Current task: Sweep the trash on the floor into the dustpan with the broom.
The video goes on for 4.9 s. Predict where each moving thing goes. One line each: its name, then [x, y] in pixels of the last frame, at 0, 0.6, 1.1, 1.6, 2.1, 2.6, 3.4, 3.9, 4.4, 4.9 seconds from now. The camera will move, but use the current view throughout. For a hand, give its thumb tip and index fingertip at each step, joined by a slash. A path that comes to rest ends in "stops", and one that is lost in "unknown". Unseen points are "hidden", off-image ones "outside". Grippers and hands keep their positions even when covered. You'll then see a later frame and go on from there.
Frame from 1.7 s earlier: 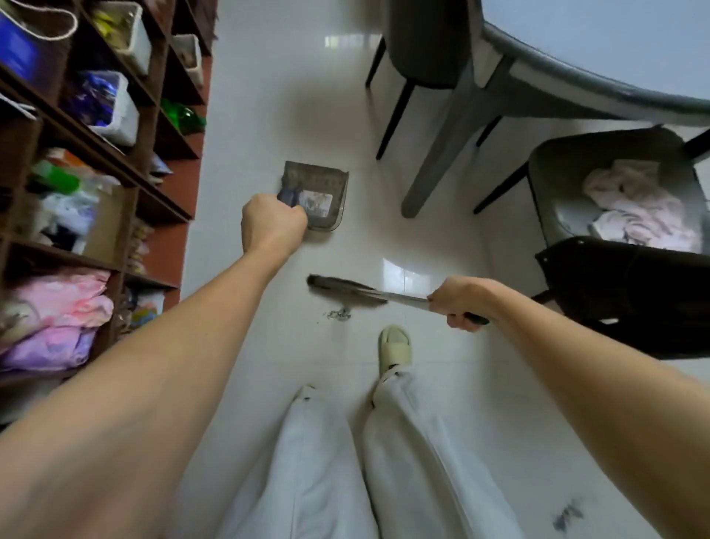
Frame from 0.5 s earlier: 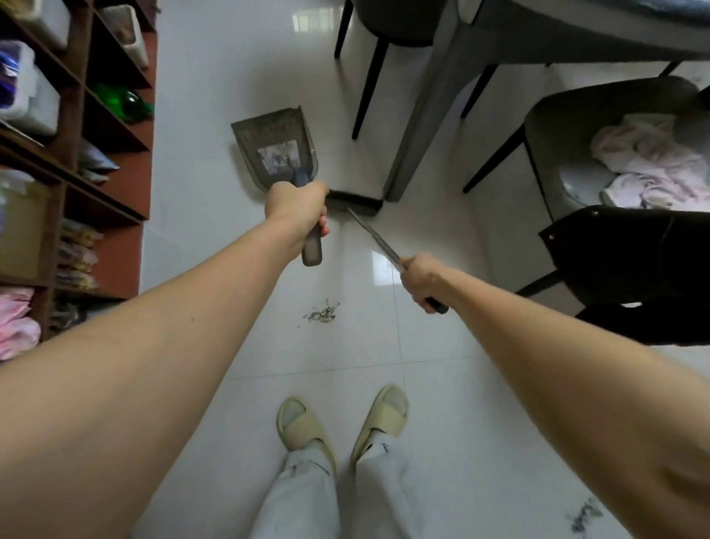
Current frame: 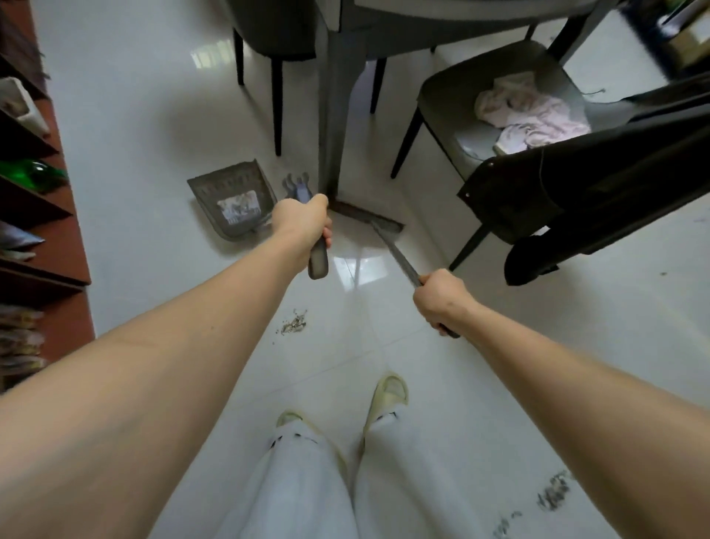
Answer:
gray long-handled dustpan: [234, 200] [300, 144] [309, 130] [318, 121] [311, 127] [313, 158] [261, 255] [128, 231] [102, 134] [55, 57]
broom with metal handle: [369, 219] [376, 116] [379, 112] [392, 109] [401, 119] [393, 175] [352, 288] [274, 296] [200, 118] [168, 56]
left hand: [323, 207]/[323, 213] [379, 173]/[383, 178] [375, 168]/[378, 170] [393, 143]/[395, 144] [388, 154]/[391, 157] [365, 190]/[367, 191] [234, 288]/[238, 293] [102, 263]/[109, 274] [92, 161]/[97, 173] [130, 116]/[125, 119]
right hand: [433, 297]/[418, 298] [408, 184]/[401, 177] [412, 166]/[408, 162] [428, 165]/[421, 160] [413, 173]/[408, 171] [423, 234]/[417, 234] [439, 351]/[419, 351] [381, 342]/[375, 344] [290, 203]/[278, 199] [225, 120]/[219, 117]

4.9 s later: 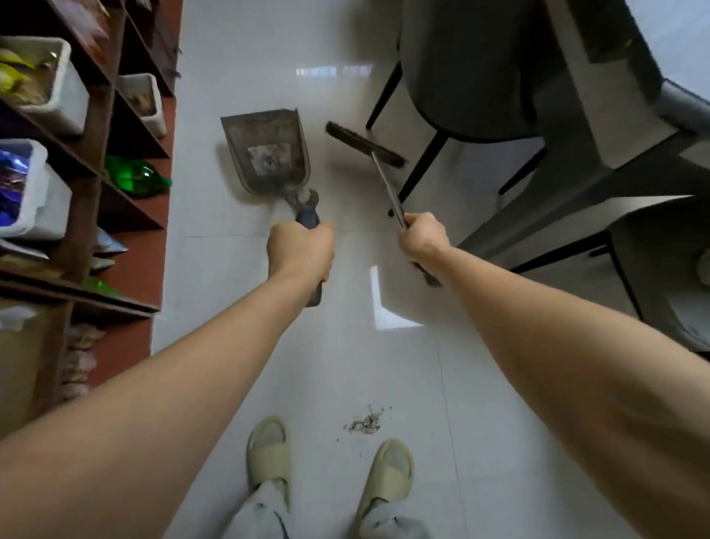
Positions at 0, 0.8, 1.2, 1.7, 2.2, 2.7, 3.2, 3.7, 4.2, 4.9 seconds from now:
gray long-handled dustpan: [267, 152] [231, 197] [250, 293] [263, 260] [274, 176] [276, 131] [239, 106] [289, 150] [278, 139] outside
broom with metal handle: [367, 147] [342, 256] [366, 337] [443, 282] [419, 194] [399, 224] [354, 252] [372, 175] [357, 271] [532, 522]
left hand: [321, 232]/[321, 242] [313, 251]/[311, 262] [342, 320]/[341, 336] [356, 292]/[354, 306] [356, 234]/[352, 244] [333, 196]/[330, 202] [303, 161]/[304, 159] [266, 140]/[267, 150] [288, 184]/[282, 197] outside
right hand: [408, 235]/[395, 222] [397, 358]/[391, 333] [467, 459]/[445, 423] [479, 384]/[472, 359] [409, 272]/[411, 259] [355, 270]/[345, 263] [377, 328]/[358, 327] [389, 263]/[388, 254] [447, 396]/[426, 387] outside

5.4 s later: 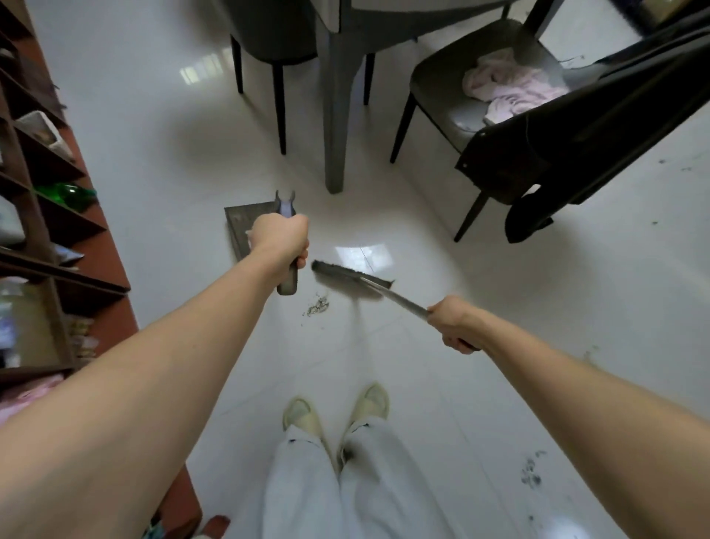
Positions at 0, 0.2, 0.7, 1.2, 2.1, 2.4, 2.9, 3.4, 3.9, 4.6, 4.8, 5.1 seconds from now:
gray long-handled dustpan: [245, 228] [279, 235] [329, 197] [339, 184] [345, 187] [334, 184] [309, 183] [307, 188] [309, 183] [327, 171] [326, 174] [338, 171]
broom with metal handle: [354, 277] [387, 233] [449, 184] [431, 213] [477, 202] [464, 209] [412, 201] [406, 194] [402, 250] [444, 142] [437, 146] [437, 168]
left hand: [299, 228]/[302, 231] [350, 226]/[350, 231] [409, 243]/[405, 249] [427, 245]/[423, 250] [441, 255]/[439, 259] [424, 251]/[423, 255] [384, 236]/[382, 240] [380, 252]/[377, 256] [385, 244]/[384, 249] [441, 226]/[441, 230] [445, 234]/[443, 239] [446, 215]/[447, 219]
right hand: [438, 322]/[429, 323] [440, 319]/[428, 317] [452, 254]/[449, 245] [460, 301]/[451, 278] [450, 249]/[455, 243] [440, 253]/[433, 248] [439, 261]/[434, 259] [444, 250]/[441, 241] [462, 299]/[444, 290] [455, 205]/[455, 195] [454, 195]/[451, 188] [458, 238]/[458, 219]

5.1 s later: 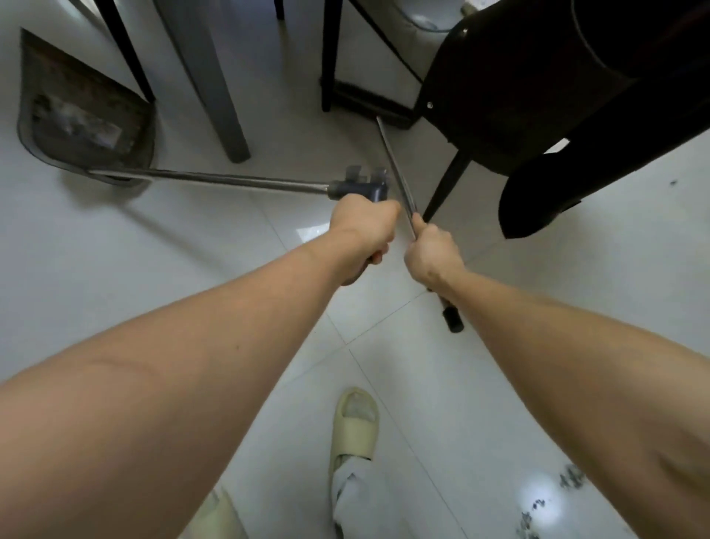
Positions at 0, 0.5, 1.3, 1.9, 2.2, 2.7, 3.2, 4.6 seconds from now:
gray long-handled dustpan: [87, 117] [91, 114] outside hidden hidden hidden hidden hidden
broom with metal handle: [373, 108] [412, 71] [292, 288] outside outside outside outside outside
small pile of debris: [231, 346] [231, 346] [231, 346] [231, 346] [231, 346] [231, 346] [231, 346] outside
left hand: [392, 210]/[394, 221] [378, 233]/[376, 241] [115, 266]/[66, 302] unknown
right hand: [420, 246]/[419, 208] [449, 217]/[440, 198] [408, 467]/[378, 434] outside outside outside outside outside

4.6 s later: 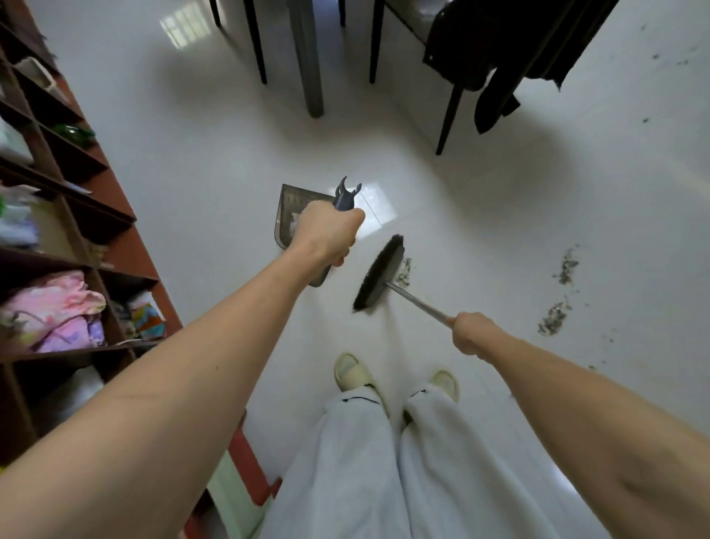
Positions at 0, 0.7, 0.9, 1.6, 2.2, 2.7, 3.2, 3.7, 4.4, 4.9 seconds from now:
gray long-handled dustpan: [295, 213] [515, 305] [541, 330] [529, 191] [472, 92] [487, 71] [507, 72] [583, 66] [540, 101] [597, 210]
broom with metal handle: [380, 273] [481, 316] [533, 343] [546, 196] [503, 139] [555, 127] [564, 111] [627, 137] [589, 236] [664, 291]
small pile of debris: [404, 272] [548, 346] [548, 360] [512, 343] stops
left hand: [349, 223]/[349, 226] [515, 282]/[518, 289] [563, 301]/[568, 312] [567, 218]/[569, 228] [531, 137]/[531, 132] [561, 113]/[564, 109] [597, 105]/[603, 104] [655, 88]/[665, 84] [611, 152]/[620, 147] [656, 192]/[668, 190]
right hand: [467, 331]/[459, 324] [579, 381]/[557, 364] [629, 421]/[606, 407] [612, 284]/[590, 275] [551, 212]/[536, 209] [615, 198]/[598, 196] [601, 182]/[587, 183] [686, 213]/[662, 214] [631, 326]/[614, 319] [602, 394]/[585, 398]

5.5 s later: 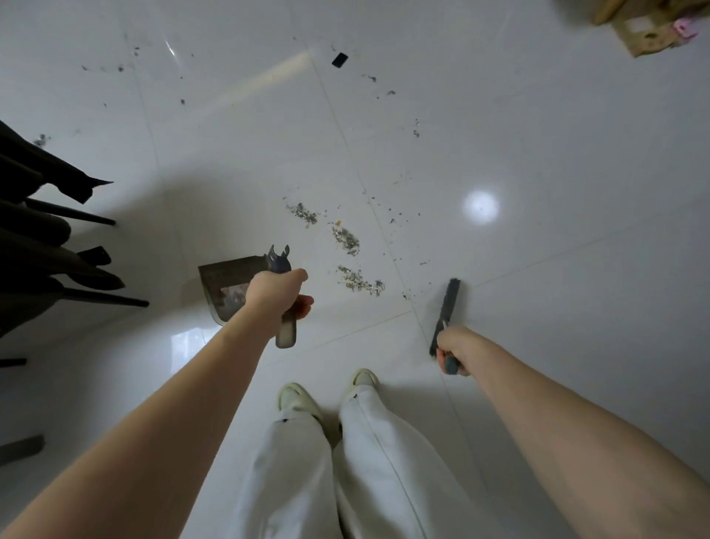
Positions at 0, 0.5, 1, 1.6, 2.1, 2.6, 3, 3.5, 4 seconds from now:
gray long-handled dustpan: [231, 288] [233, 255] [166, 199] [126, 162] [120, 146] [176, 129] [242, 116] [270, 111] [247, 113]
broom with metal handle: [445, 317] [388, 270] [352, 224] [264, 224] [313, 189] [319, 158] [416, 107] [435, 144] [399, 106]
small pile of debris: [361, 281] [357, 279] [331, 235] [331, 235] [331, 235] [323, 191] [342, 171] stops
small pile of debris: [346, 239] [346, 239] [346, 239] [346, 239] [346, 239] [329, 201] [341, 166] stops
left hand: [302, 281]/[301, 288] [312, 252]/[305, 254] [253, 188]/[244, 193] [216, 166]/[200, 159] [218, 142]/[207, 140] [268, 136]/[265, 130] [316, 116]/[317, 108] [344, 122]/[346, 115] [319, 119]/[321, 115]
right hand: [448, 349]/[439, 353] [372, 300]/[366, 297] [366, 262]/[355, 255] [283, 200]/[280, 191] [337, 226]/[325, 220] [334, 195]/[323, 200] [429, 169]/[421, 165] [412, 181]/[411, 173] [426, 160]/[420, 160]

